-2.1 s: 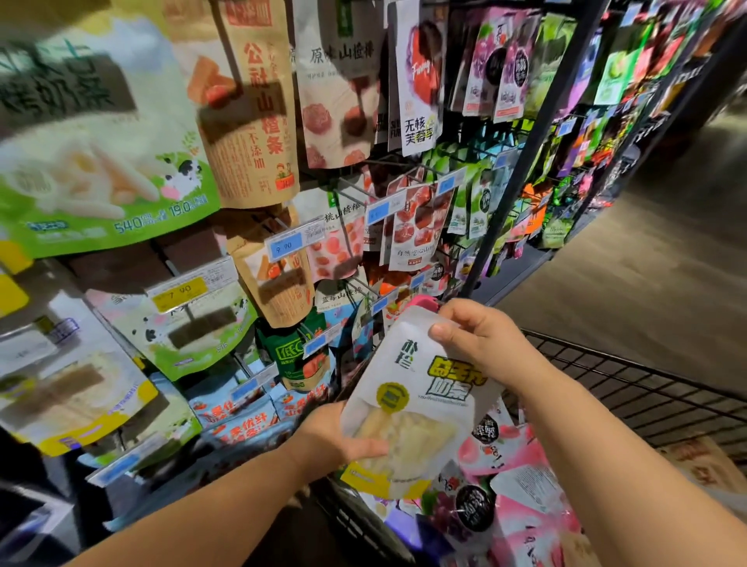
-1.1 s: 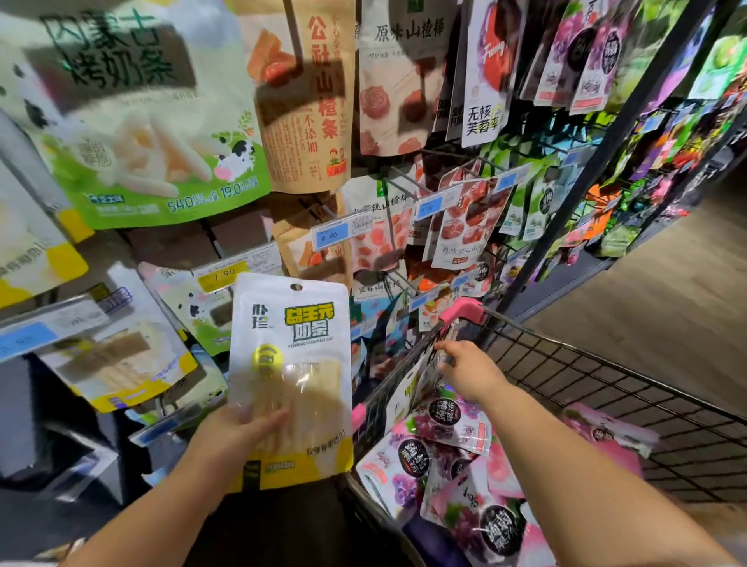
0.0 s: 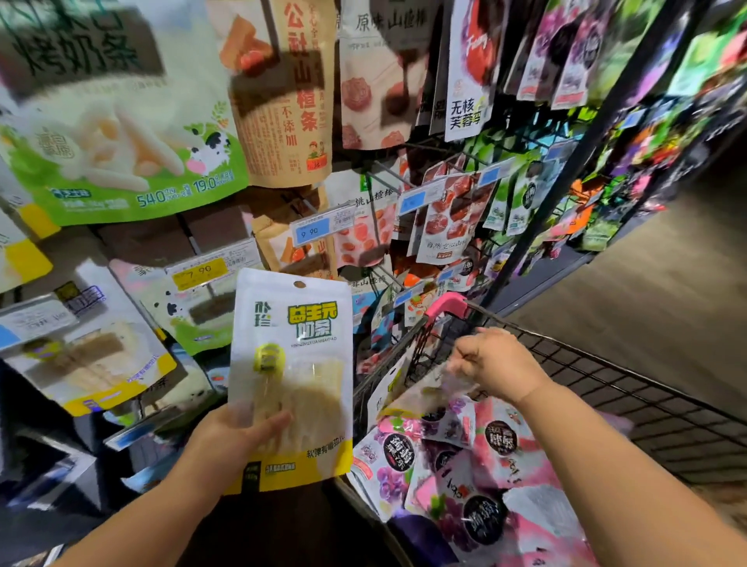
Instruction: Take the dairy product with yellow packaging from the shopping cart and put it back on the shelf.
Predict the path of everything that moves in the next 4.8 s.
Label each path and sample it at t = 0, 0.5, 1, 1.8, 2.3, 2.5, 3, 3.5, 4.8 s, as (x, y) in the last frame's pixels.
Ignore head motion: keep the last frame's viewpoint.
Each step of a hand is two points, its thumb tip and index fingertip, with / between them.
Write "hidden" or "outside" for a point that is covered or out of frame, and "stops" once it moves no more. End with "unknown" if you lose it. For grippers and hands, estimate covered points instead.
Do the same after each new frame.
white and yellow milk stick pouch: (292, 380) (313, 388) (302, 398) (306, 381) (311, 371) (285, 365) (104, 341) outside outside
white and yellow milk stick pouch: (430, 392) (476, 474) (487, 461) (483, 429) (479, 372) (420, 380) (242, 345) outside outside
left hand: (289, 412)/(286, 414) (310, 426)/(301, 431) (300, 431)/(286, 455) (304, 416)/(293, 414) (306, 404)/(300, 404) (298, 400)/(297, 397) (166, 383)/(151, 395) outside outside
right hand: (454, 360)/(461, 365) (456, 414)/(471, 414) (521, 444)/(526, 441) (498, 415)/(502, 424) (516, 325)/(514, 311) (453, 324)/(442, 309) (279, 274)/(277, 261) outside/(85, 281) outside/(81, 205)

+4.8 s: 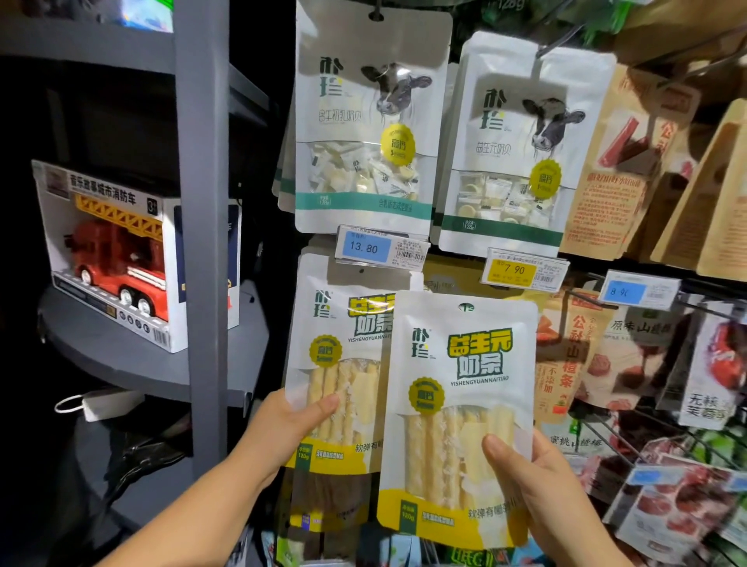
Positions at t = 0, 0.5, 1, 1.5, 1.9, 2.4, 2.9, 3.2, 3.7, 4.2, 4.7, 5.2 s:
white and yellow milk stick pouch: (347, 365) (334, 352) (302, 331) hidden hidden hidden hidden hidden hidden hidden hidden hidden
white and yellow milk stick pouch: (458, 416) (440, 404) (378, 385) (351, 372) (348, 363) (344, 346) (345, 329) (348, 334) (433, 415) stops
left hand: (335, 398)/(339, 386) (328, 379)/(327, 371) (293, 364)/(281, 348) (344, 388)/(319, 355) (341, 377)/(318, 346) (335, 350)/(312, 339) (337, 339)/(304, 337) (334, 359)/(288, 335) (480, 492)/(465, 470) outside outside outside
right hand: (487, 462)/(471, 416) (465, 440)/(456, 404) (409, 406)/(403, 386) (383, 392)/(380, 378) (373, 380)/(376, 372) (363, 366)/(362, 359) (361, 355)/(364, 354) (370, 371)/(390, 383) (488, 462)/(497, 487) outside outside outside

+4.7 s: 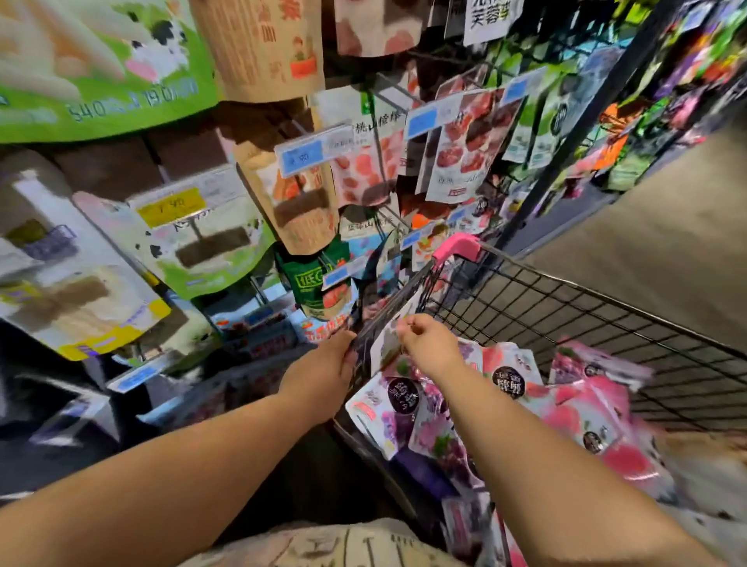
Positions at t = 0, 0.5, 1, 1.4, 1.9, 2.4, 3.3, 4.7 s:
white and yellow milk stick pouch: (391, 337) (389, 339) (390, 334) (391, 333) (393, 332) (398, 343) (387, 325) outside
left hand: (356, 348)/(357, 335) (355, 345)/(354, 326) (358, 341)/(357, 323) (358, 338)/(358, 320) (359, 337)/(361, 320) (359, 337)/(359, 322) (369, 364)/(370, 347) outside
right hand: (399, 325)/(396, 326) (413, 324)/(400, 310) (409, 318)/(397, 298) (410, 310)/(400, 298) (413, 320)/(401, 302) (413, 336)/(409, 337) (373, 218)/(404, 218) outside

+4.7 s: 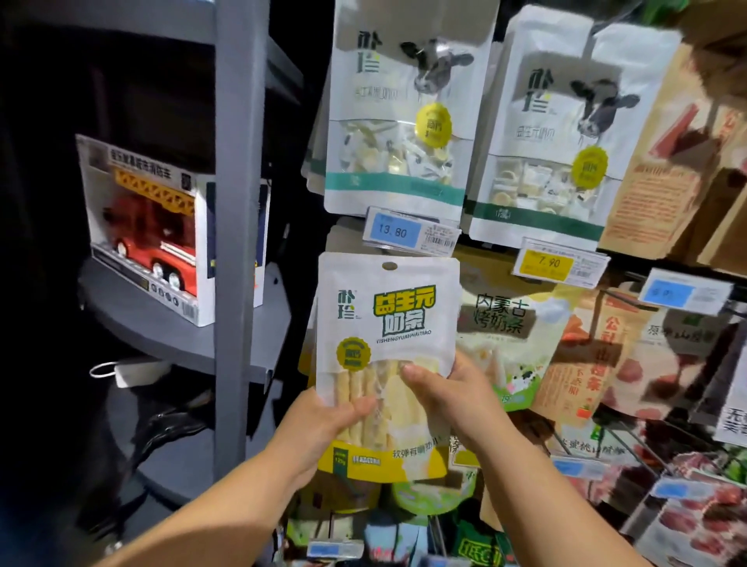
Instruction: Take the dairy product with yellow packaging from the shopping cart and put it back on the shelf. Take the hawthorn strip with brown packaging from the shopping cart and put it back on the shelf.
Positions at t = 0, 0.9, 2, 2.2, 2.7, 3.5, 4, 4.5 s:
white and yellow milk stick pouch: (385, 365) (378, 351) (372, 320) (371, 318) (362, 313) hidden hidden hidden
left hand: (376, 404)/(380, 381) (360, 373)/(361, 358) (345, 359)/(308, 336) (340, 362)/(327, 325) (488, 544)/(496, 526) outside outside outside
right hand: (399, 375)/(402, 353) (385, 345)/(390, 330) (375, 341)/(397, 358) (393, 362)/(412, 378) (527, 538)/outside outside unknown

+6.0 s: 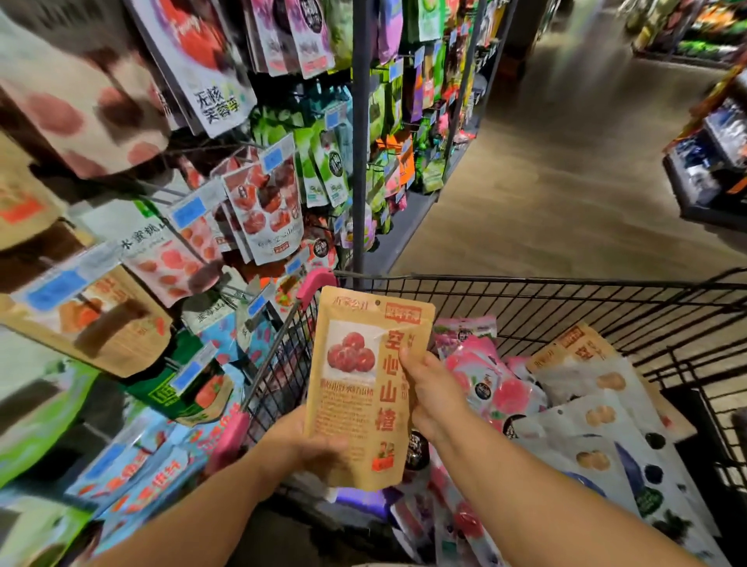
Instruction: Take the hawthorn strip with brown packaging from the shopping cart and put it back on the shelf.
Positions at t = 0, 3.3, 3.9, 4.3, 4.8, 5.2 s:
brown hawthorn pouch: (366, 388) hidden hidden (478, 180) (394, 84) (284, 50)
brown hawthorn pouch: (580, 353) hidden (684, 281) (644, 158) (458, 107) (369, 84)

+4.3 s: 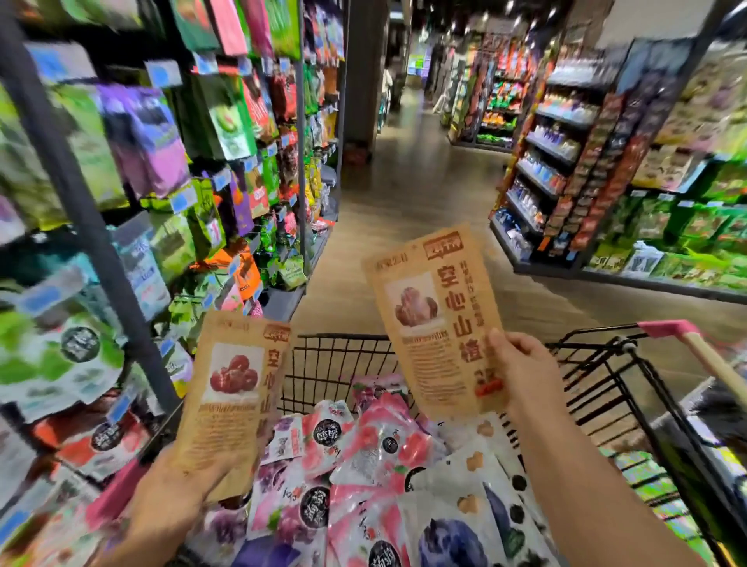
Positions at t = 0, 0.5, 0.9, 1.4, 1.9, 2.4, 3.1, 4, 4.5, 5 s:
brown hawthorn pouch: (233, 403) outside hidden hidden hidden hidden hidden hidden hidden hidden
brown hawthorn pouch: (439, 324) (174, 315) outside outside hidden hidden hidden hidden hidden hidden
left hand: (252, 442)/(234, 429) (59, 403)/(37, 375) outside unknown
right hand: (490, 329)/(484, 337) (238, 303)/(239, 314) (34, 308)/(23, 331) outside outside outside unknown

